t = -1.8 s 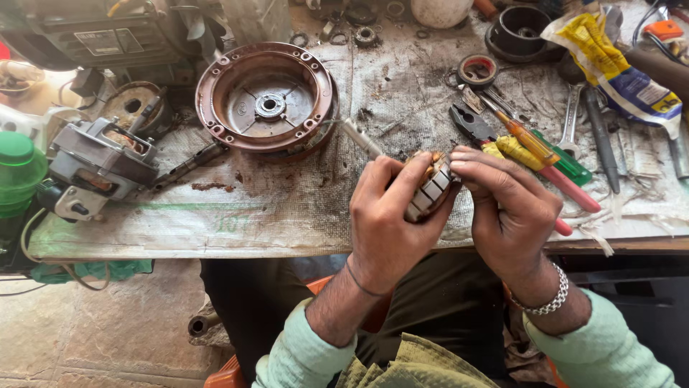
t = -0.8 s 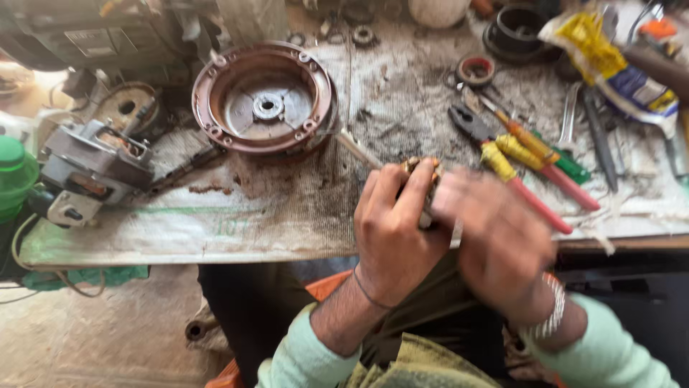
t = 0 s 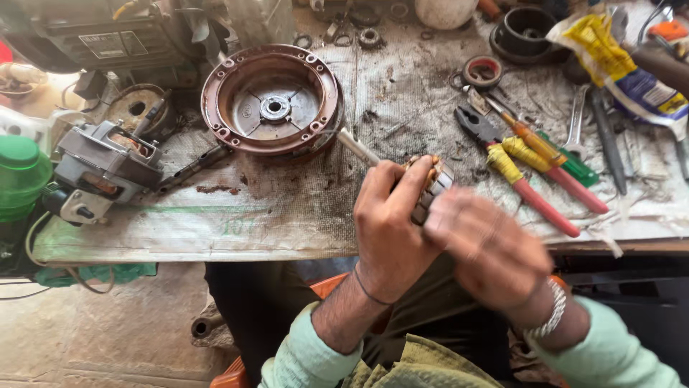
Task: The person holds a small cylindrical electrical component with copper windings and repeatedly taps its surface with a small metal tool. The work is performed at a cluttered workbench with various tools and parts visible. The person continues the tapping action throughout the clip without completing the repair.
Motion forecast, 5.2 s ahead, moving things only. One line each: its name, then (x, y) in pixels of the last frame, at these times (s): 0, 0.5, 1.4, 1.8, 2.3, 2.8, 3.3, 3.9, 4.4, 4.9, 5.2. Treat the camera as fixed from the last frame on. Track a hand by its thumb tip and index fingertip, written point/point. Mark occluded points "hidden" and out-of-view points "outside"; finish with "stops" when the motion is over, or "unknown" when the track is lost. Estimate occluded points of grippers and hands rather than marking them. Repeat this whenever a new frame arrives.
right hand: (462, 226)/(434, 220) (478, 188)/(457, 180) (462, 226)/(439, 209) (472, 209)/(449, 195) (482, 198)/(457, 187) (486, 204)/(457, 191) (484, 208)/(459, 199) (476, 206)/(453, 198) (481, 169)/(477, 159) (477, 171)/(475, 163) (473, 171)/(471, 163)

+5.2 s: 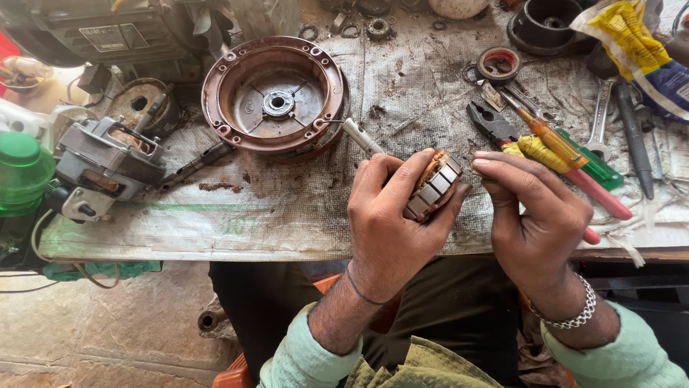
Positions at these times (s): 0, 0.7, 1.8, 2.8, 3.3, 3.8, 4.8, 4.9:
copper-wound stator with shaft: (432, 185) (437, 189) (441, 191) (447, 181) (438, 188) (442, 188) stops
left hand: (462, 190)/(434, 149) (449, 206)/(440, 155) (452, 208)/(442, 156) (465, 201)/(444, 146) (458, 199)/(440, 152) (461, 204)/(439, 153) (451, 214)/(438, 158) (458, 207)/(441, 156)
right hand: (485, 170)/(483, 162) (465, 203)/(466, 183) (466, 198)/(466, 184) (483, 178)/(483, 164) (476, 191)/(475, 172) (479, 208)/(457, 196) (483, 217)/(458, 210) (488, 193)/(467, 179)

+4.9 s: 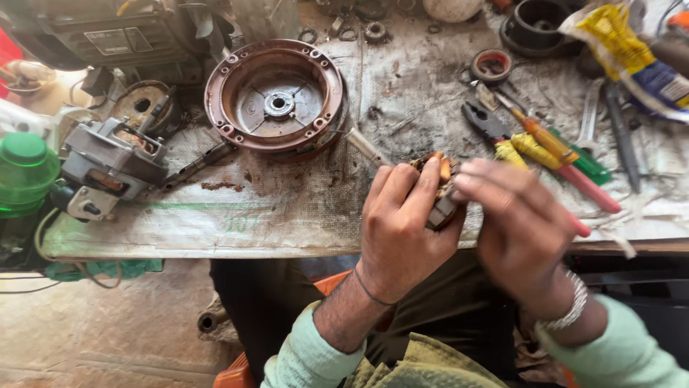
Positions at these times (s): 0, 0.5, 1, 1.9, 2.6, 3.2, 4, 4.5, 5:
copper-wound stator with shaft: (441, 189) (441, 190) (444, 191) (442, 187) (444, 188) (438, 186) (436, 180) (442, 177) (448, 176)
left hand: (454, 204)/(438, 154) (454, 202)/(437, 153) (458, 200)/(441, 153) (465, 199)/(440, 156) (468, 199)/(440, 155) (466, 204)/(436, 153) (475, 191)/(421, 150) (469, 196)/(425, 152) (459, 192)/(437, 159)
right hand: (483, 190)/(462, 176) (492, 196)/(467, 184) (481, 166)/(475, 156) (495, 169)/(497, 162) (484, 172)/(483, 160) (476, 173)/(471, 162) (483, 174)/(473, 148) (479, 165)/(472, 144) (480, 166)/(478, 143)

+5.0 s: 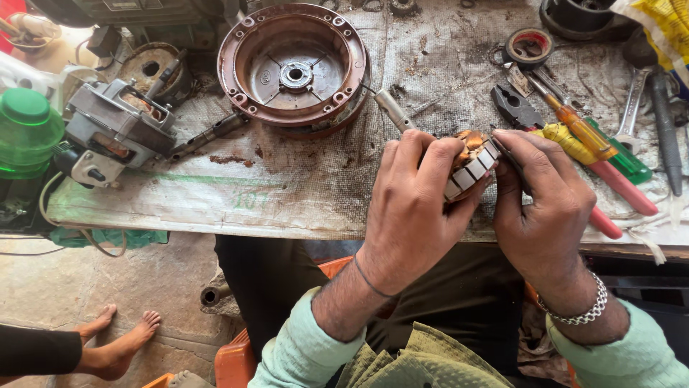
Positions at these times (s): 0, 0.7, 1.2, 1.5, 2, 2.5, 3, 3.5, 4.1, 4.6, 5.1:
copper-wound stator with shaft: (467, 165) (458, 179) (465, 178) (465, 174) (467, 175) (465, 175) stops
left hand: (477, 183)/(458, 146) (475, 189)/(457, 151) (475, 194)/(464, 148) (475, 196)/(465, 149) (480, 196)/(470, 147) (479, 198)/(467, 146) (479, 194)/(468, 147) (476, 198)/(465, 150) (474, 197)/(460, 146) (476, 190)/(462, 147) (476, 192)/(463, 148)
right hand: (502, 157)/(503, 131) (505, 180)/(499, 158) (477, 189)/(494, 165) (490, 194)/(484, 181) (516, 188)/(493, 176) (516, 207)/(483, 193) (513, 189)/(486, 181) (508, 192)/(483, 181) (503, 205)/(482, 195) (506, 186)/(490, 174) (514, 185)/(495, 166)

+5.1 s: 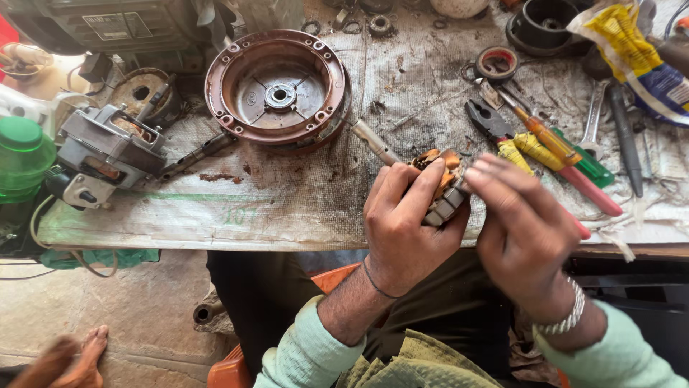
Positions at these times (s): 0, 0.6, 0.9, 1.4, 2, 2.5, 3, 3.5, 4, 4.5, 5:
copper-wound stator with shaft: (444, 186) (441, 185) (442, 187) (441, 185) (443, 184) (444, 183) (453, 175) (437, 189) (444, 187) stops
small thin metal tool: hidden hidden hidden hidden hidden hidden (481, 166) (486, 186) hidden hidden hidden
left hand: (459, 199)/(443, 158) (457, 200)/(439, 156) (457, 198)/(440, 155) (454, 203)/(442, 157) (454, 201)/(441, 156) (462, 191)/(449, 147) (474, 192)/(444, 148) (457, 198)/(438, 156) stops
right hand: (494, 191)/(474, 174) (490, 186)/(468, 177) (495, 188)/(472, 175) (496, 199)/(472, 189) (494, 200)/(468, 187) (494, 183)/(475, 173) (489, 168)/(483, 149) (477, 186)/(469, 159) (482, 184)/(468, 166) (493, 193)/(470, 175) (494, 191)/(476, 181)

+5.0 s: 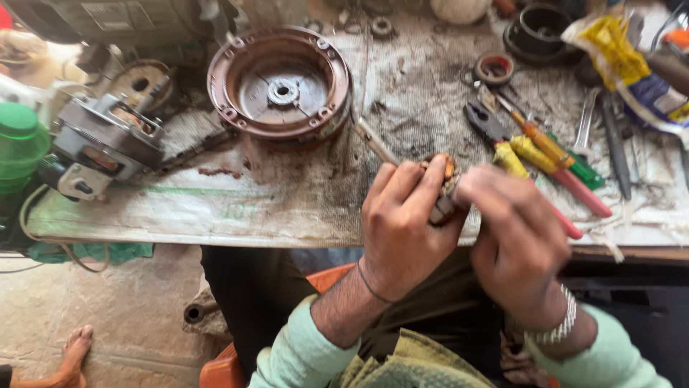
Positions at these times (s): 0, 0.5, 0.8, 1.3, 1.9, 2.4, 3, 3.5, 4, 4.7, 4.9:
left hand: (458, 199)/(443, 153) (453, 205)/(445, 153) (449, 203)/(445, 154) (457, 200)/(437, 154) (442, 201)/(435, 153) (442, 201)/(437, 148) (454, 201)/(435, 153) (448, 201)/(440, 152) (455, 203)/(439, 155) (465, 192)/(440, 150) (456, 189)/(429, 152)
right hand: (489, 193)/(472, 183) (491, 209)/(462, 192) (484, 208)/(460, 193) (489, 207)/(465, 192) (472, 212)/(448, 198) (464, 225)/(442, 208) (485, 212)/(459, 198) (488, 210)/(463, 200) (486, 200)/(461, 183) (488, 163)/(482, 157) (486, 165)/(483, 156)

